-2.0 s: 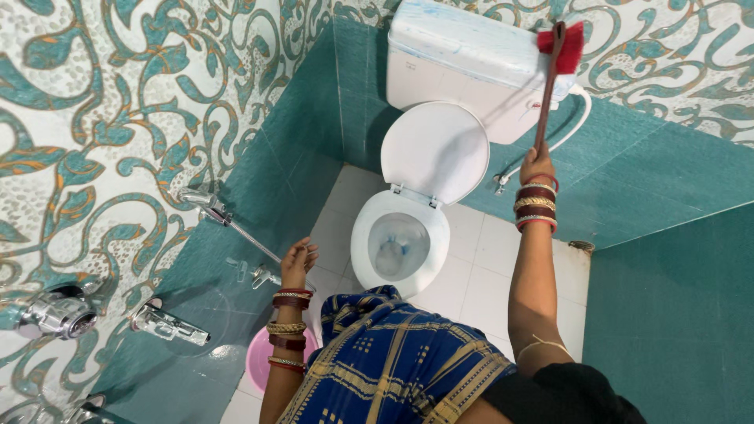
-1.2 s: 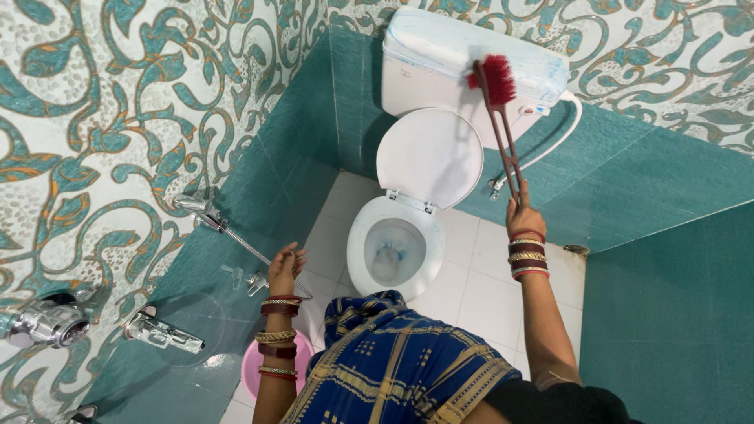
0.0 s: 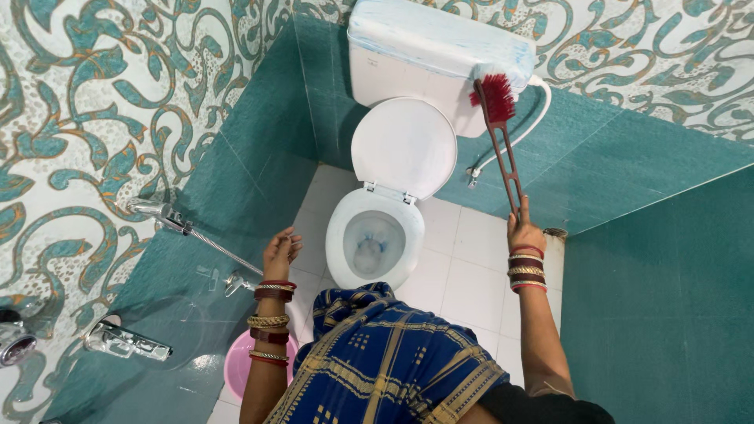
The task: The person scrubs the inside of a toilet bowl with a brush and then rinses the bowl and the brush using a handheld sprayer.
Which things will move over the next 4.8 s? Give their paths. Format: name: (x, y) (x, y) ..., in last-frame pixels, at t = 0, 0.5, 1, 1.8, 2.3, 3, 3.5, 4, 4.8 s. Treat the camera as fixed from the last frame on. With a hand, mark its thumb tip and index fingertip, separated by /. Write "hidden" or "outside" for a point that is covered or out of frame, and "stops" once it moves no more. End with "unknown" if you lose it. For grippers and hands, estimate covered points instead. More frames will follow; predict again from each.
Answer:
red toilet brush with brown handle: (501, 141) (458, 120) (513, 200) (524, 193) (514, 197) (469, 190) (429, 217) (410, 285) (396, 263)
white toilet lid: (404, 147) (404, 147) (404, 147) (412, 136) (402, 150) (381, 235) (384, 239) (404, 242) (404, 242)
left hand: (286, 238)/(292, 231) (304, 238)/(309, 231) (453, 136)/(454, 138) (446, 103)/(442, 111) (433, 120)/(430, 125) (374, 285)/(376, 293) (362, 280)/(362, 291) (352, 302)/(351, 299) (334, 327)/(335, 322)
right hand: (511, 215)/(527, 194) (477, 189)/(490, 166) (512, 264)/(522, 252) (522, 263)/(532, 251) (521, 268)/(532, 252) (489, 254)/(500, 235) (452, 252)/(454, 243) (452, 310)/(449, 304) (430, 292)/(428, 285)

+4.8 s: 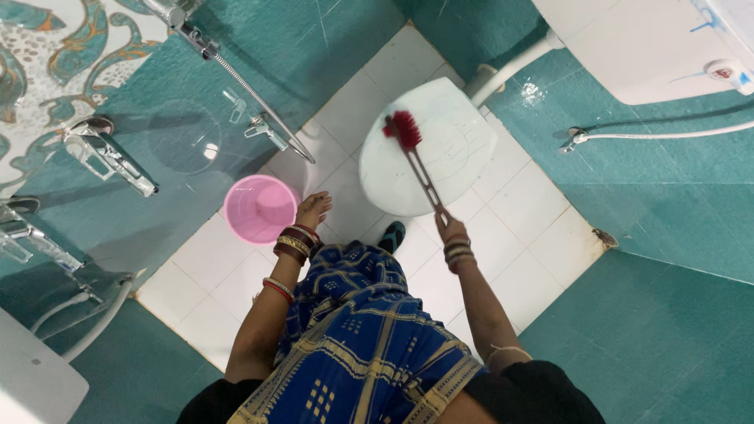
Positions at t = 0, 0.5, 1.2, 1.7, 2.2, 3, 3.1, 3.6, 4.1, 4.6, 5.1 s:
red toilet brush with brown handle: (417, 166) (401, 203) (434, 198) (492, 184) (432, 209) (445, 180) (478, 188) (426, 239) (443, 226) (483, 198) (462, 216)
left hand: (323, 197)/(327, 193) (314, 199)/(320, 193) (308, 202)/(314, 197) (320, 205)/(328, 202) (321, 207)/(327, 201) (320, 213)/(326, 206) (334, 220)/(338, 220) (356, 226)/(358, 211) (350, 225)/(353, 214) (352, 230)/(356, 219) (344, 226)/(347, 216)
right hand: (434, 212)/(437, 204) (416, 256)/(420, 244) (430, 246)/(437, 238) (472, 228)/(479, 225) (436, 261)/(442, 252) (438, 230)/(446, 224) (458, 232)/(464, 229) (426, 290)/(432, 282) (432, 275)/(441, 267) (464, 244)/(471, 241) (451, 272)/(462, 261)

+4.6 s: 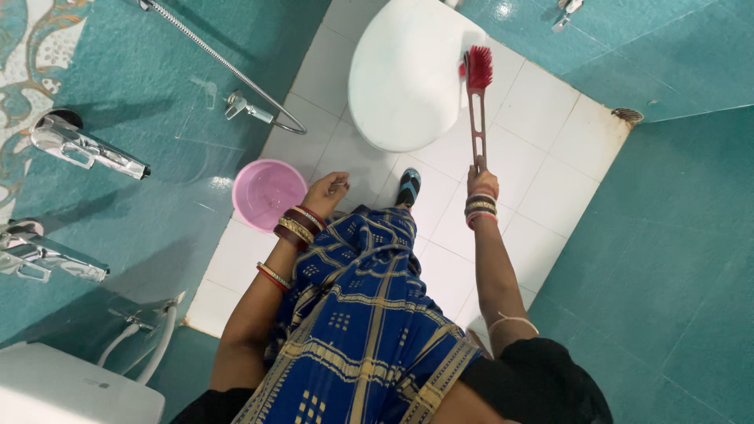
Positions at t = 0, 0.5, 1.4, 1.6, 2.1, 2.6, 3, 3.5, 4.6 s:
red toilet brush with brown handle: (477, 110) (460, 136) (464, 88) (439, 67) (445, 50) (383, 121) (408, 53) (412, 195) (425, 158)
left hand: (347, 187)/(348, 175) (338, 186)/(339, 175) (327, 192)/(328, 180) (325, 192)/(325, 179) (315, 190)/(315, 178) (310, 186)/(309, 174) (309, 189)/(308, 177) (322, 186)/(322, 173) (319, 190)/(319, 176)
right hand: (470, 165)/(477, 160) (464, 198)/(473, 184) (457, 141)/(466, 133) (440, 124)/(446, 118) (442, 107)/(449, 100) (417, 167)/(418, 155) (419, 108)/(427, 98) (439, 236)/(440, 225) (437, 207)/(442, 197)

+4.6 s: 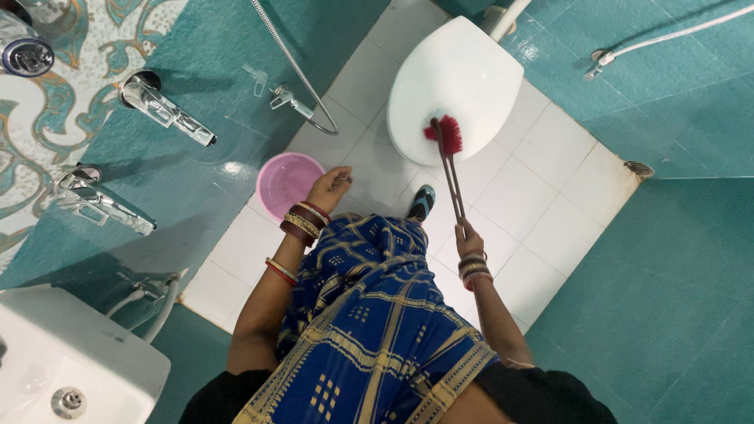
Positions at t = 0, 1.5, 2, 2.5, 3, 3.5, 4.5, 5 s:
red toilet brush with brown handle: (450, 172) (500, 140) (473, 150) (432, 190) (450, 150) (502, 137) (461, 80) (460, 90)
right hand: (454, 220)/(460, 212) (507, 193)/(514, 170) (471, 206)/(484, 194) (445, 237)/(453, 224) (455, 200)/(462, 192) (489, 178)/(498, 174) (458, 132)/(465, 128) (459, 145)/(469, 136)

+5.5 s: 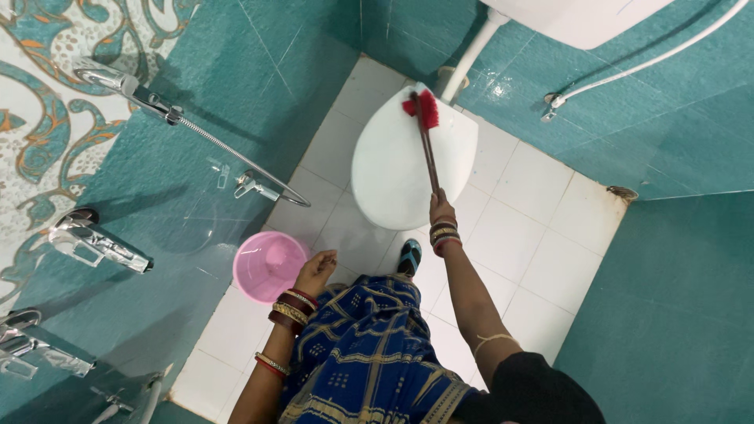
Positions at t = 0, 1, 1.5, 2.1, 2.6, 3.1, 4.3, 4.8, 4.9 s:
red toilet brush with brown handle: (425, 141) (394, 190) (389, 188) (455, 187) (398, 158) (444, 232) (448, 190) (378, 197) (390, 211)
left hand: (335, 264)/(336, 253) (308, 262)/(310, 250) (301, 264)/(303, 250) (302, 266)/(305, 252) (293, 274)/(295, 260) (308, 269)/(312, 255) (319, 266)/(322, 252) (314, 241)/(317, 228) (322, 224)/(324, 211)
right hand: (430, 191)/(438, 184) (415, 239)/(421, 226) (409, 235)/(416, 224) (449, 235)/(458, 230) (406, 202)/(414, 196) (440, 283)/(448, 274) (444, 234)/(452, 229) (403, 235)/(410, 223) (414, 252)/(421, 240)

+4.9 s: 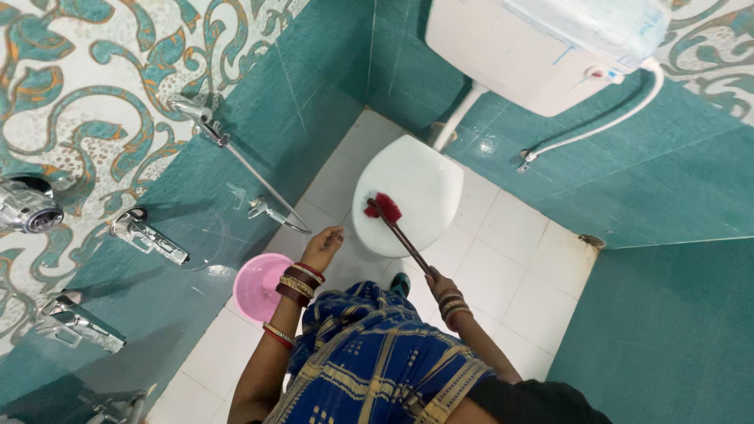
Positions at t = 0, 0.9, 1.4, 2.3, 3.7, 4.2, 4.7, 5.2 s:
red toilet brush with brown handle: (399, 233) (509, 59) (522, 75) (565, 86) (512, 62) (553, 74) (569, 99) (594, 122)
left hand: (341, 240)/(343, 229) (540, 119)/(540, 121) (562, 126)/(562, 132) (592, 157)/(586, 163) (549, 122)/(539, 132) (576, 142)/(542, 135) (527, 134)/(526, 130) (523, 135)/(524, 134)
right hand: (422, 271)/(427, 261) (533, 145)/(543, 131) (551, 149)/(557, 131) (580, 173)/(596, 157) (540, 143)/(553, 119) (568, 164)/(584, 145) (579, 178)/(596, 162) (585, 206)/(606, 193)

